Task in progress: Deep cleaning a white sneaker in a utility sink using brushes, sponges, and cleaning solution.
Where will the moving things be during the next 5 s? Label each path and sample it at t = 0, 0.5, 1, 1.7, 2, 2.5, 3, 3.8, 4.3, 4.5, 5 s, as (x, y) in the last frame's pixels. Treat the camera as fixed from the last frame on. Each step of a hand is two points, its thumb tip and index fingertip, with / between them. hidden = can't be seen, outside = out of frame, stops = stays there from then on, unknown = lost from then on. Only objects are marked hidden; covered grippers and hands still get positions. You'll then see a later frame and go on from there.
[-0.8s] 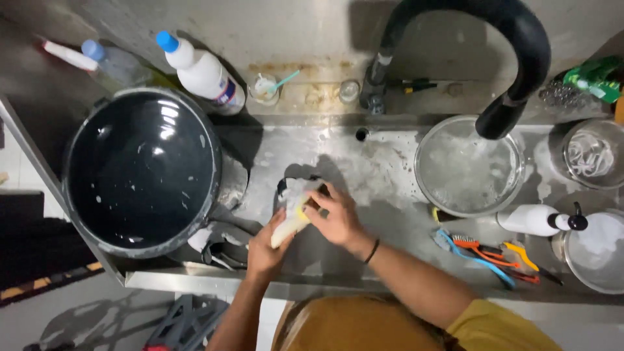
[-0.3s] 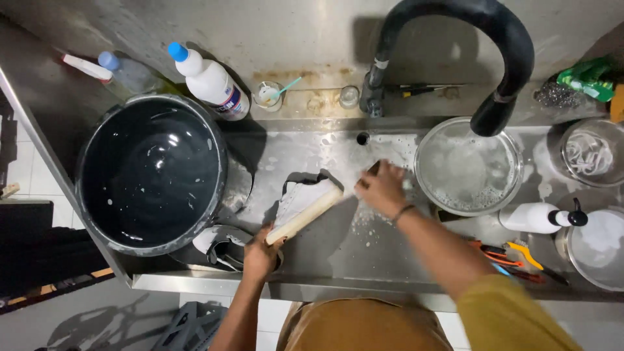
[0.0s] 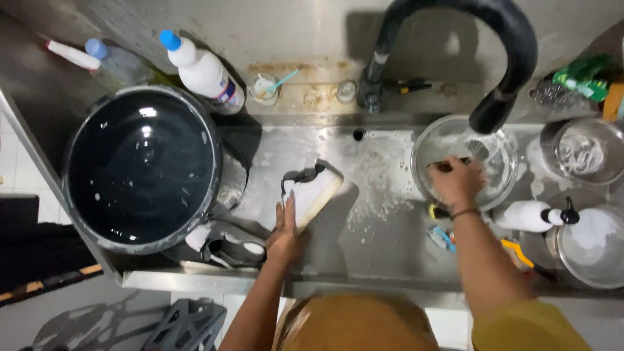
white sneaker with cream sole: (310, 198) (311, 197) (318, 188) (311, 193) (315, 193) (329, 200) (336, 197) (320, 202) (310, 216) (314, 211) (321, 205)
yellow-bristled wooden scrub brush: (449, 167) (349, 168) (424, 162) (341, 182) (341, 188) (438, 148) (374, 185) (336, 216) (372, 194) (388, 216) (420, 254)
left hand: (303, 228)/(290, 197) (308, 227)/(295, 197) (337, 209)/(317, 170) (329, 217)/(319, 179) (334, 223)/(324, 184) (341, 226)/(320, 187) (351, 224)/(337, 182) (331, 231)/(312, 201) (301, 242)/(278, 216) (295, 228)/(273, 223) (290, 217)/(273, 215)
right hand: (428, 161)/(444, 153) (330, 176)/(338, 168) (404, 166)/(416, 163) (338, 189)/(346, 175) (343, 194)/(347, 184) (418, 157)/(428, 147) (373, 189)/(372, 182) (353, 204)/(355, 194) (357, 201)/(362, 194) (380, 231)/(385, 219) (477, 231)/(475, 225)

